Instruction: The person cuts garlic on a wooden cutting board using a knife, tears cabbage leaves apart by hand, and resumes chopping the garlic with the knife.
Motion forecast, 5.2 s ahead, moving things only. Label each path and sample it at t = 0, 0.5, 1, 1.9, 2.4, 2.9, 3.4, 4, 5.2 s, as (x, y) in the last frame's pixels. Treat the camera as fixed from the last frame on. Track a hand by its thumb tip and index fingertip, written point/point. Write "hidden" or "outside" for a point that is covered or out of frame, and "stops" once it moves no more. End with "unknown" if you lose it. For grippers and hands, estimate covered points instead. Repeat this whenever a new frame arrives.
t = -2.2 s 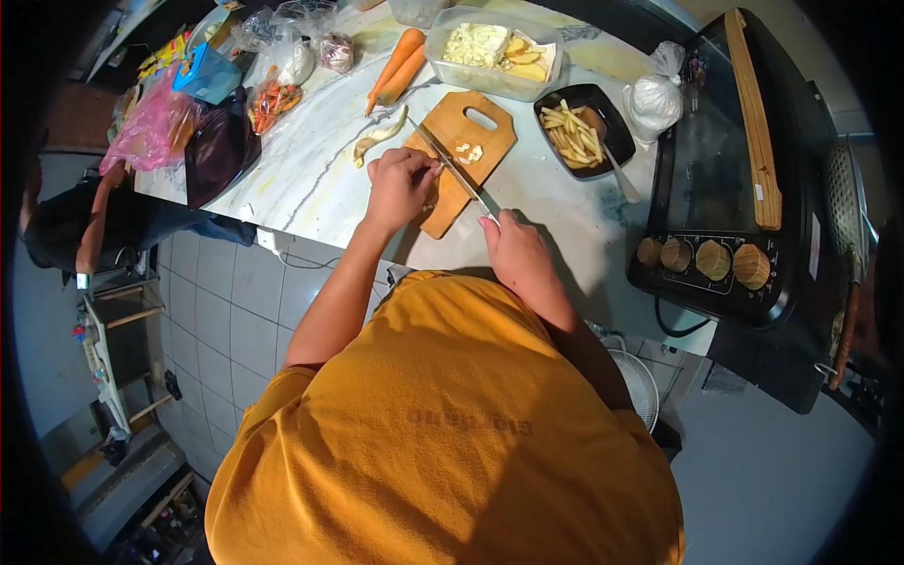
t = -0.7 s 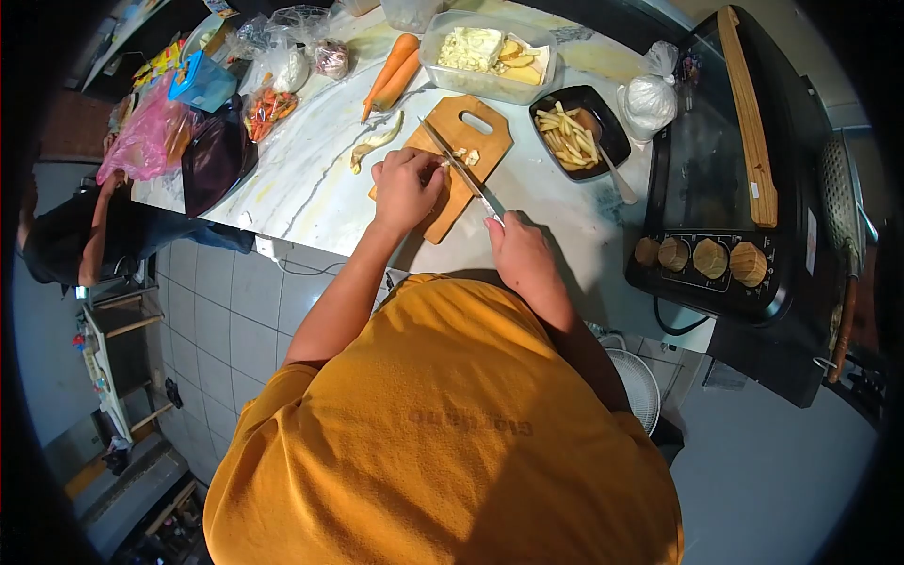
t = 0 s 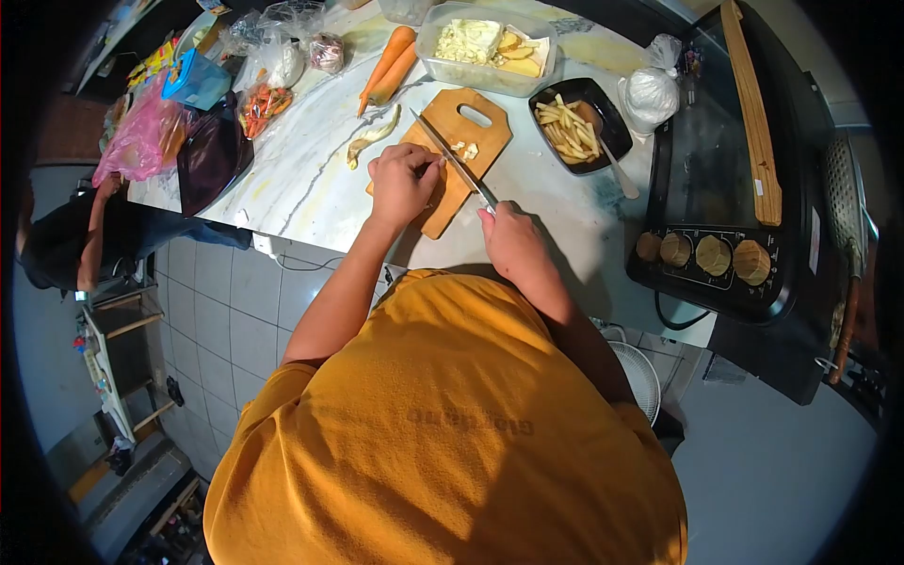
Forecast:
kitchen knife: (459, 167) (469, 156) (495, 160) (488, 160) (485, 158) (487, 160) (487, 161) (478, 148) hidden
left hand: (438, 165)/(437, 162) (442, 164)/(439, 155) (463, 159)/(464, 145) (466, 159)/(466, 151) (465, 160)/(462, 152) (460, 156)/(455, 150) (462, 155)/(456, 150) (465, 155)/(462, 146) (436, 149)/(430, 138)
right hand: (483, 212)/(499, 220) (492, 209)/(509, 218) (508, 204)/(525, 212) (506, 208)/(519, 218) (503, 206)/(517, 217) (499, 204)/(515, 213) (500, 210)/(516, 220) (490, 192)/(507, 199) unknown

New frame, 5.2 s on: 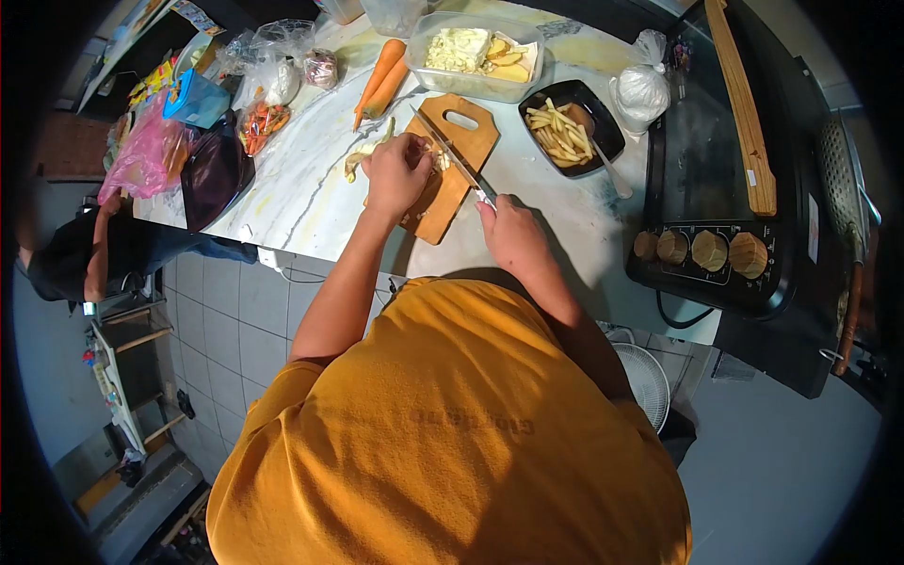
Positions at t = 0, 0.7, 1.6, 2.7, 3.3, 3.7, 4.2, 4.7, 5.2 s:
kitchen knife: hidden (460, 167) (482, 167) (501, 163) (513, 162) (507, 163) (503, 164) (494, 161) (504, 164)
chopped garlic pieces: (441, 160) (441, 161) (441, 157) (430, 151) (454, 44) (450, 44) hidden hidden hidden
left hand: (430, 159)/(424, 149) (431, 163)/(431, 156) (433, 164)/(431, 144) (434, 145)/(433, 147) (458, 42)/(450, 45) (452, 38)/(445, 38) (444, 152)/(431, 145) (437, 170)/(428, 164) (415, 140)/(419, 134)

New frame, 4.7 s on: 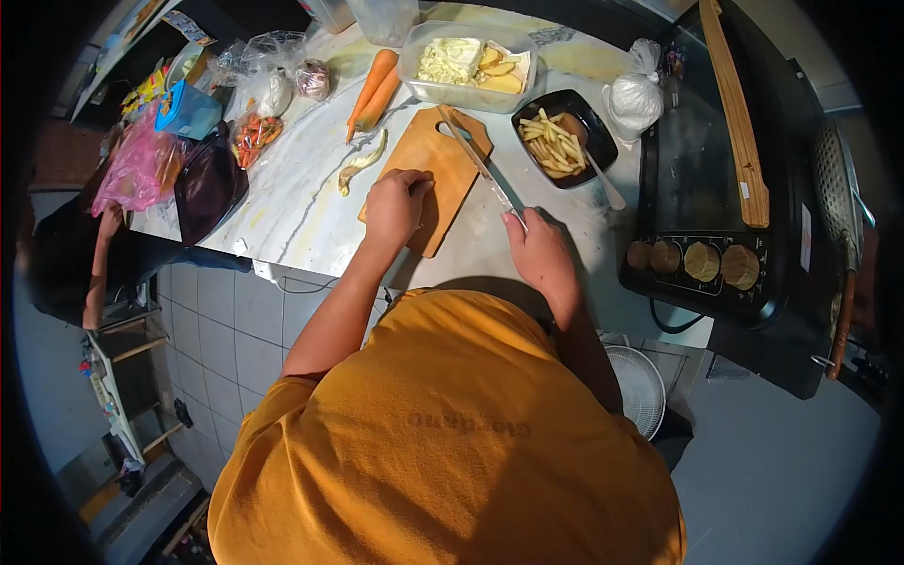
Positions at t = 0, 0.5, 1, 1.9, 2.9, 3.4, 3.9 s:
kitchen knife: (487, 174) (498, 177) (507, 170) (489, 178) (483, 180) stops
left hand: (431, 183)/(421, 178) (409, 154)/(412, 147) (435, 61)/(430, 51) (422, 195)/(417, 183) (402, 235)/(399, 230) (420, 237)/(413, 225) (426, 232)/(420, 222)

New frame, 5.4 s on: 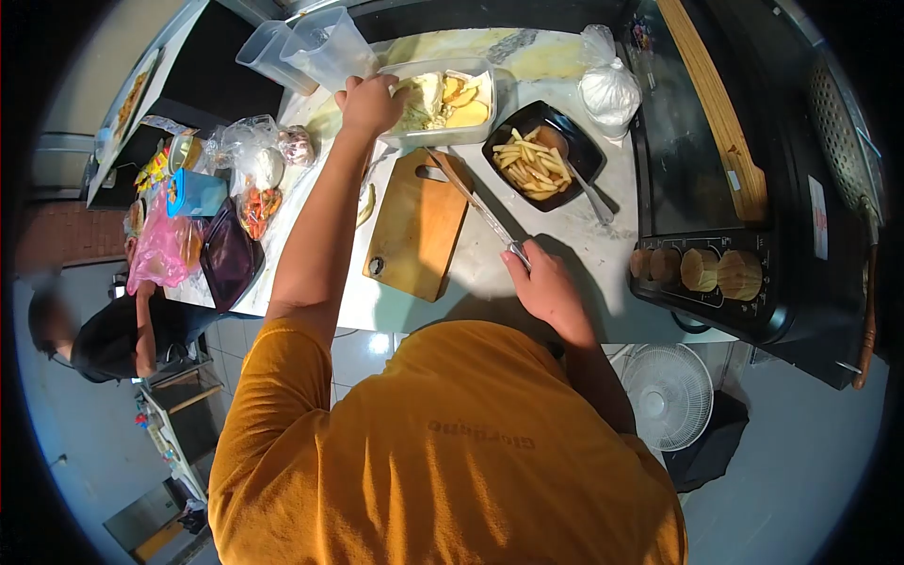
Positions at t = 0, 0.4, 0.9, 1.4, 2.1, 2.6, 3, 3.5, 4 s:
kitchen knife: (484, 212) (489, 212) (488, 213) (479, 212) (456, 202) (466, 207) stops
pale cabbage chunk: (422, 96) (425, 94) (415, 73) (402, 87) (357, 127) (388, 125) (422, 87) (442, 85) (440, 88)
left hand: (403, 93)/(396, 75) (409, 87)/(398, 76) (402, 80)/(390, 69) (391, 96)/(382, 81) (362, 139)/(350, 112) (383, 145)/(375, 114) (402, 93)/(391, 66) (432, 89)/(424, 73) (419, 83)/(411, 70)
right hand: (506, 255)/(520, 261) (509, 252)/(523, 259) (506, 253)/(521, 259) (497, 246)/(513, 246) (487, 238)/(497, 229) (420, 156)/(418, 105) (438, 90)/(445, 80) (452, 80)/(462, 71) (444, 61)/(435, 70)

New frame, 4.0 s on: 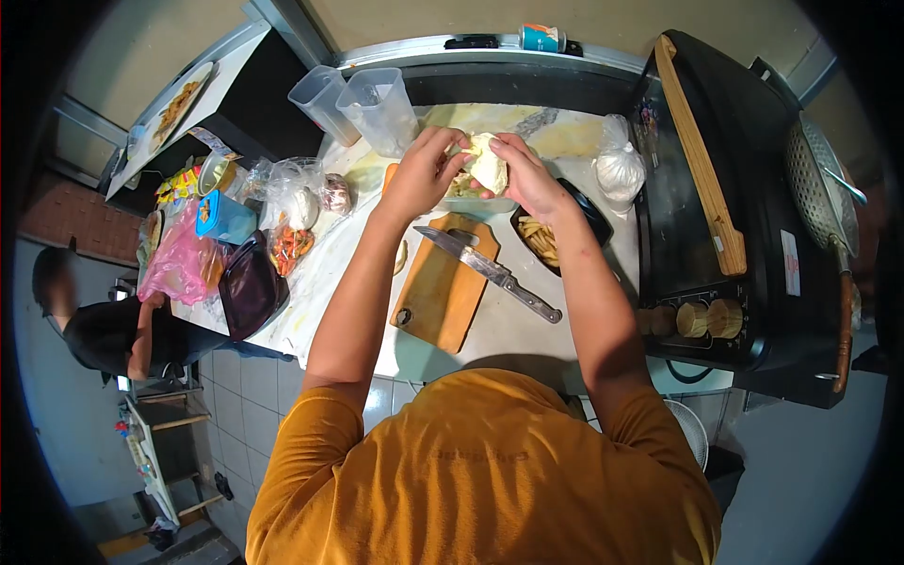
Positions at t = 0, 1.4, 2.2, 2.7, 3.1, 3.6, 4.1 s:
pale cabbage chunk: (486, 162) (477, 157) (482, 160) (488, 155) (491, 149) (498, 148) (499, 165)
left hand: (470, 156)/(463, 143) (468, 156)/(466, 142) (471, 157)/(472, 149) (471, 155)/(468, 145) (484, 164)/(481, 140) (486, 163)/(484, 150) (463, 147)/(464, 132)
right hand: (494, 139)/(481, 145) (496, 140)/(506, 130) (488, 149)/(513, 122) (498, 142)/(508, 123) (511, 133)/(504, 121) (497, 137)/(486, 136) (495, 150)/(478, 148)

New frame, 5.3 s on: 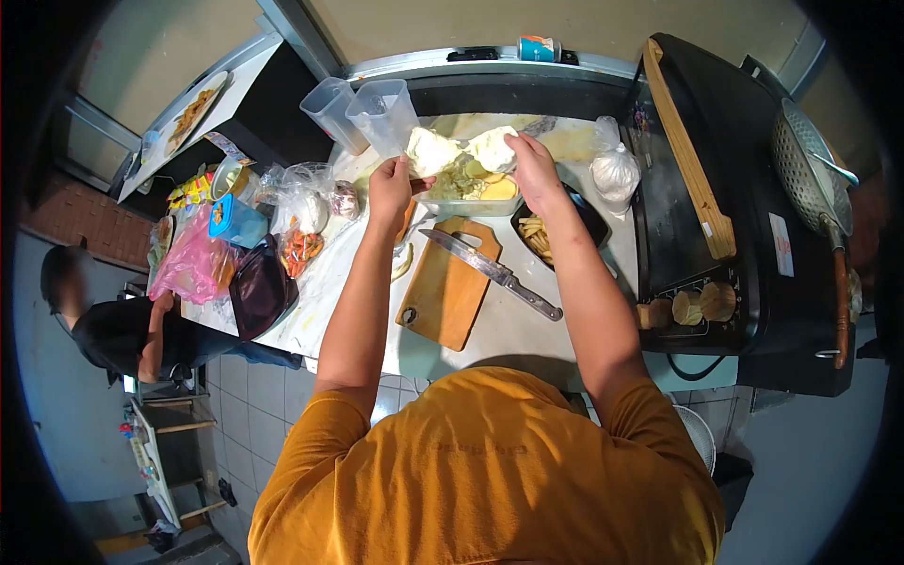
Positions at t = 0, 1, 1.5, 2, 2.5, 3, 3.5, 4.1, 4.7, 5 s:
pale cabbage chunk: (493, 148) (470, 182) (470, 182) (470, 182) hidden hidden hidden hidden hidden hidden
pale cabbage leaf: (431, 151) (453, 151) (436, 155) (438, 156) (449, 155) (454, 163) (457, 166) (455, 168) (455, 173) (464, 174)
left hand: (403, 153)/(416, 161) (427, 153)/(431, 144) (408, 162)/(415, 155) (411, 163)/(417, 156) (440, 168)/(430, 152) (437, 155)/(440, 162) (440, 159)/(441, 164) (447, 163)/(445, 167) (443, 168)/(442, 174) (461, 173)/(457, 177)
right hand: (508, 135)/(495, 136) (473, 169)/(482, 161) (474, 164)/(478, 158) (483, 159)/(485, 138) (467, 160)/(471, 144) (476, 159)/(472, 146) (461, 177)/(473, 156) (472, 173)/(476, 147) (468, 178)/(470, 163) (475, 181)/(480, 163)

